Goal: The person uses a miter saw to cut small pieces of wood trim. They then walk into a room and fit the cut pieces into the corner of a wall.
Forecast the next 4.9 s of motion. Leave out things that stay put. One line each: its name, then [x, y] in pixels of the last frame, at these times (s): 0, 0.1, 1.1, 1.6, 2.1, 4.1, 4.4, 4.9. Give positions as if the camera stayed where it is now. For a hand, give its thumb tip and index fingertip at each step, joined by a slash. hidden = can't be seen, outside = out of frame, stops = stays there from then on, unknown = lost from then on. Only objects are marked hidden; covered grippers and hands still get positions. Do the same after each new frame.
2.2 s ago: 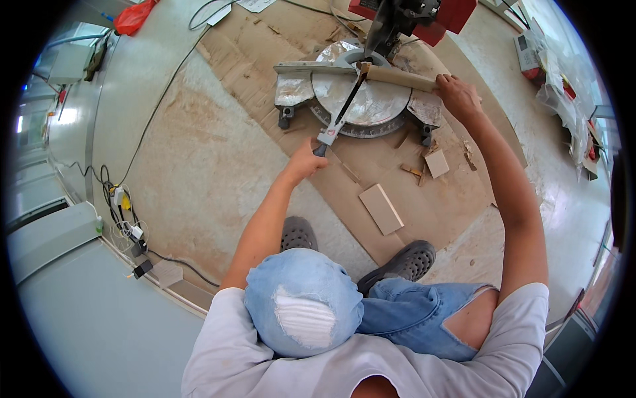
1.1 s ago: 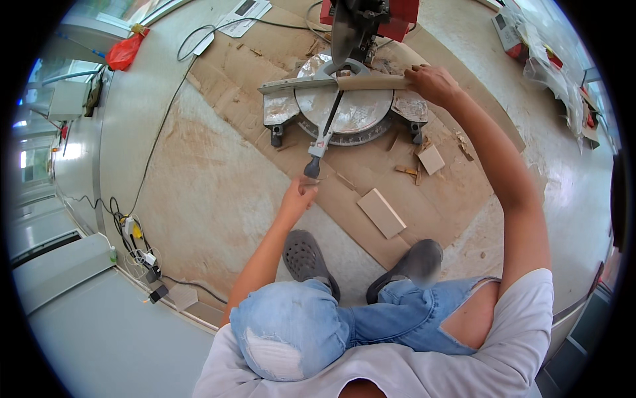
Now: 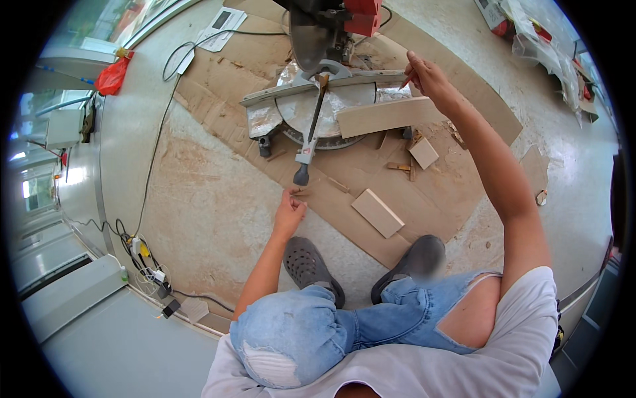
long wood trim piece: [388, 116] [388, 116] [388, 116] [382, 116] [374, 80] [358, 82] stops
narrow wood offcut: [324, 81] [324, 81] [324, 81] [321, 128] [359, 182] stops
red pencil: [405, 82] [380, 70] [383, 84] [420, 82] hidden hidden hidden hidden
left hand: [306, 204]/[298, 191] [305, 204]/[298, 191] [290, 199]/[287, 191] [322, 143]/[311, 132] [334, 211]/[331, 195] outside outside outside
right hand: [408, 58]/[406, 75] [386, 59]/[384, 74] [399, 84]/[391, 85] [421, 116]/[420, 93] [416, 84]/[416, 71] [388, 85]/[391, 74] stops

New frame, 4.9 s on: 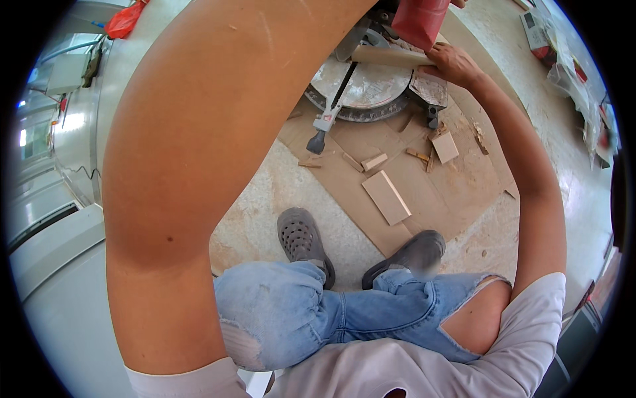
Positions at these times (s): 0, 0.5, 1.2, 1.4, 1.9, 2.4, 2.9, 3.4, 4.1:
red and silver miter saw: [366, 52] [367, 56] [367, 58] [362, 56] [362, 59] [367, 61] [381, 87] [364, 49] [381, 47]
left hand: outside outside outside outside outside outside outside [411, 81]/[402, 37] outside

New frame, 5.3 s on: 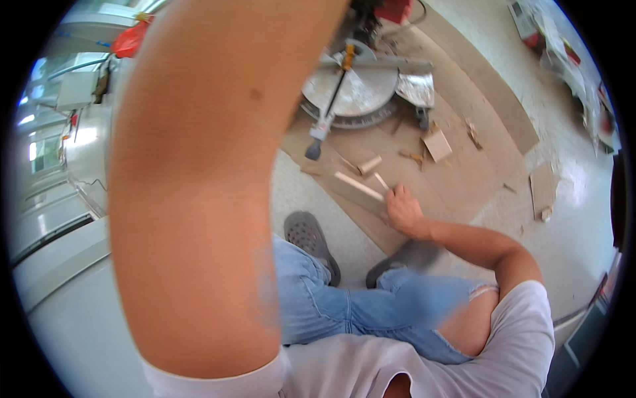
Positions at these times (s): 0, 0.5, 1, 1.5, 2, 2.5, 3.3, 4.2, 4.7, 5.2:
long wood trim piece: [370, 196] [401, 210] [444, 257] [531, 387] outside outside outside outside [147, 386] hidden
red and silver miter saw: [358, 60] [336, 50] [341, 60] [341, 60] [341, 60] hidden hidden hidden hidden hidden
left hand: outside outside [267, 318]/[265, 297] outside outside outside outside outside [154, 395]/[155, 394] outside
right hand: [385, 215]/[392, 199] [413, 218]/[413, 204] [542, 312]/[544, 303] unknown

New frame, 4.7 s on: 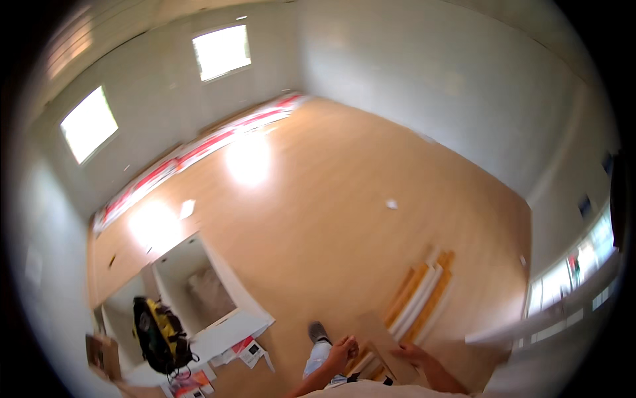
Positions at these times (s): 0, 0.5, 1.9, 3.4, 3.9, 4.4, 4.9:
long wood trim piece: [388, 348] hidden hidden [198, 108] [193, 116] [194, 138] [192, 143]
short wood trim piece: hidden hidden hidden [198, 106] [205, 106] [202, 133] [198, 133]
left hand: [355, 338]/[355, 343] [239, 153]/[239, 148] [185, 56]/[184, 57] [193, 110]/[191, 112] [186, 118]/[186, 118] [186, 140]/[187, 140] [186, 145]/[184, 145]
right hand: [388, 349]/[387, 349] [388, 288]/[387, 297] [269, 148]/[275, 152] [200, 104]/[202, 106] [206, 105]/[206, 105] [203, 132]/[203, 132] [200, 136]/[200, 133]

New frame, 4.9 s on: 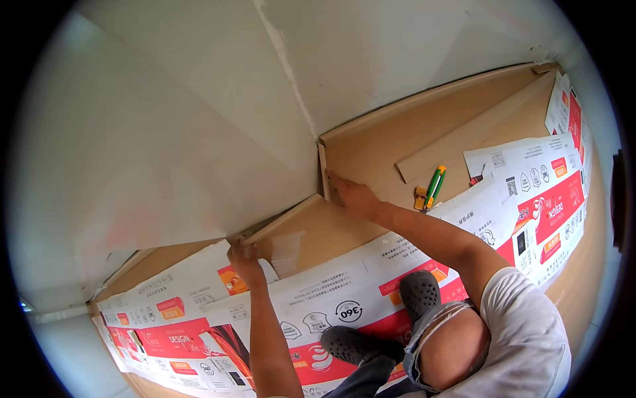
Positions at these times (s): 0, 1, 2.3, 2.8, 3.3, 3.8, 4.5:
left hand: [252, 245]/[240, 240] [252, 236]/[233, 238] [248, 232]/[234, 234] [247, 231]/[235, 234] [263, 222]/[248, 226] [294, 208]/[280, 207] [297, 205]/[282, 208]
right hand: [337, 206]/[332, 169] [325, 204]/[326, 166] [326, 201]/[329, 161] [325, 200]/[328, 161] [322, 201]/[326, 164] [324, 203]/[324, 166] [334, 196]/[327, 160]

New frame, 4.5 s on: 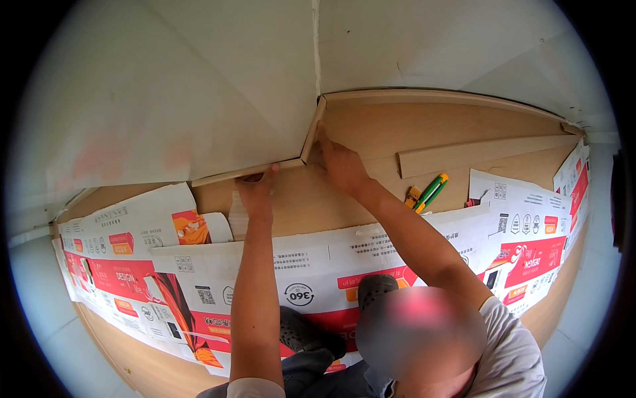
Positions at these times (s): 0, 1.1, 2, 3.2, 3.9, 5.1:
right hand: [319, 165]/[324, 124] [307, 165]/[322, 127] [306, 163]/[326, 119] [307, 168]/[321, 115] [311, 168]/[321, 116] [313, 167]/[324, 115]

